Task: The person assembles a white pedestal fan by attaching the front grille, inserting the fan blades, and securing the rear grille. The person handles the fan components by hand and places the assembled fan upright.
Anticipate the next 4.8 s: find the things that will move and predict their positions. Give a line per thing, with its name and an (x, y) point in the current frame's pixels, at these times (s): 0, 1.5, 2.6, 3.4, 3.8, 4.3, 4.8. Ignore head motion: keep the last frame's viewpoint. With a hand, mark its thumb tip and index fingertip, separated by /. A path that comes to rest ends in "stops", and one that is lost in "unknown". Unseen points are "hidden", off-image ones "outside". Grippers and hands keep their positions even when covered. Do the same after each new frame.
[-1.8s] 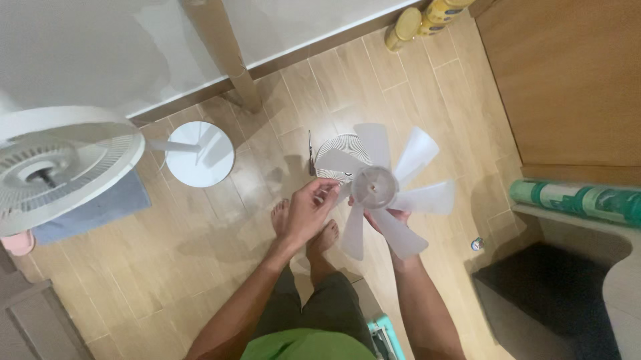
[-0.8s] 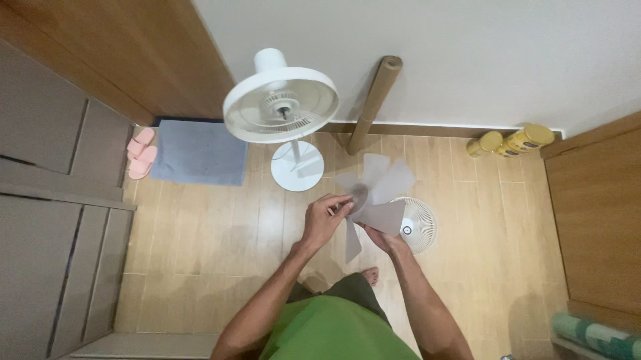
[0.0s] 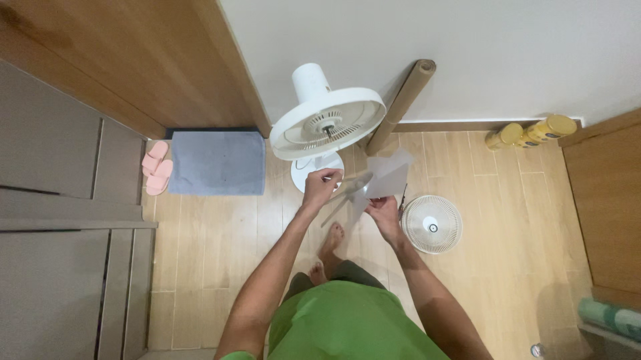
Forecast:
translucent fan blade: (365, 190) (347, 165) (340, 161) (338, 155) stops
white pedestal fan: (327, 122) (327, 122) (327, 122) (326, 130) (327, 131) (329, 131) (327, 136)
left hand: (341, 175)/(342, 174) (327, 150)/(328, 154) (299, 153)/(293, 153) (326, 126)/(330, 101) (325, 126)/(332, 103) (327, 130)/(333, 107) (327, 136)/(338, 109)
right hand: (361, 203)/(366, 187) (327, 176)/(351, 159) (324, 170)/(350, 157) (326, 166)/(347, 151) stops

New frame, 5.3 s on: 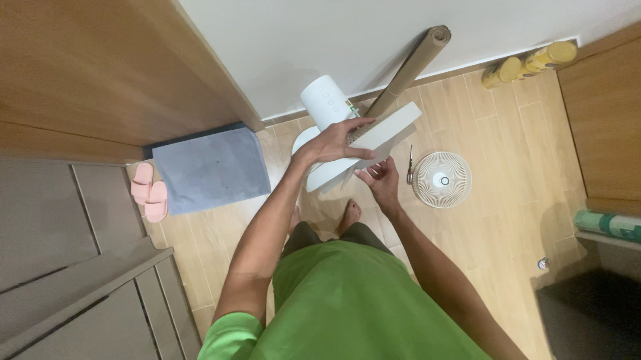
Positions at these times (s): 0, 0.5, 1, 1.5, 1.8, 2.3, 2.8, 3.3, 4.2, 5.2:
left hand: (374, 160)/(373, 119) (371, 159)/(370, 119) (367, 157)/(370, 120) (362, 158)/(366, 121) (361, 157)/(365, 121) (360, 158)/(366, 124) (355, 137)/(355, 115) (342, 104)/(305, 80) (338, 105)/(303, 79) (324, 122)/(308, 110)
right hand: (358, 172)/(373, 154) (355, 170)/(371, 149) (352, 168)/(375, 144) (348, 167)/(371, 145) (346, 165)/(371, 144) (346, 166)/(370, 142) (343, 166)/(368, 147) (345, 165)/(367, 144) (342, 165)/(370, 141) (364, 152)/(367, 147)

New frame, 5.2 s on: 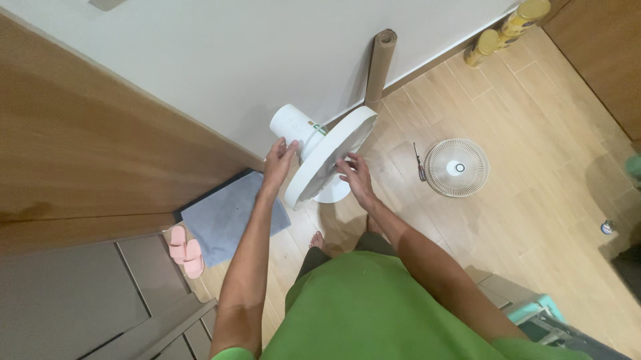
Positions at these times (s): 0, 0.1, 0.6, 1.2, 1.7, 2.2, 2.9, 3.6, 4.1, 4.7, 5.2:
translucent fan blade: (335, 163) (334, 162) (332, 160) (333, 156) (332, 158) (342, 157) (346, 179) stops
left hand: (295, 144)/(283, 138) (298, 146)/(284, 140) (289, 148)/(285, 144) (269, 148)/(276, 149) (273, 150)/(278, 151) (277, 187)/(278, 185) (370, 226)/(370, 225) (477, 264)/(471, 263) (499, 229)/(496, 231) (511, 174)/(506, 177) (475, 165)/(472, 170)
right hand: (342, 160)/(348, 155) (335, 164)/(347, 152) (326, 167)/(344, 148) (334, 163)/(341, 157) (336, 162)/(341, 158) (340, 165)/(344, 160) (414, 215)/(416, 210) (529, 265)/(525, 261) (558, 244)/(553, 242) (550, 180)/(547, 183) (492, 166)/(495, 160)

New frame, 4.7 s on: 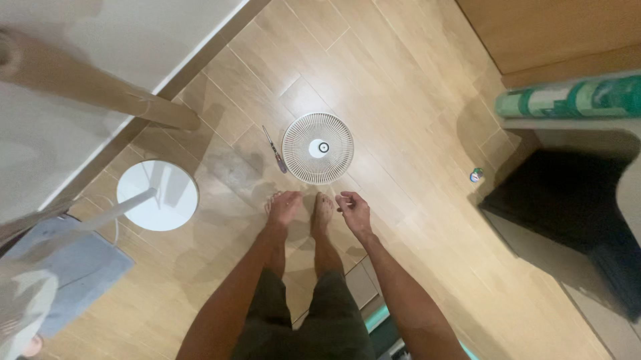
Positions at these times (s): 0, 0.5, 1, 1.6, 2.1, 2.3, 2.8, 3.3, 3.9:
round white blade cap: (324, 147) (324, 147) (317, 148) (320, 160) (323, 188) (314, 189) (280, 181) (206, 229) (149, 227)
left hand: (298, 198)/(299, 198) (294, 164)/(295, 167) (326, 232)/(317, 238) (334, 216)/(334, 227) (306, 180)/(312, 181) (300, 191)/(294, 191) (239, 233)/(240, 225) (148, 335)/(153, 321) (81, 355)/(87, 343)
right hand: (338, 200)/(342, 197) (318, 158)/(323, 147) (309, 147)/(312, 133) (309, 153)/(316, 146) (313, 186)/(313, 172) (306, 199)/(306, 184) (272, 211)/(260, 214) (177, 286)/(173, 292) (100, 306)/(97, 291)

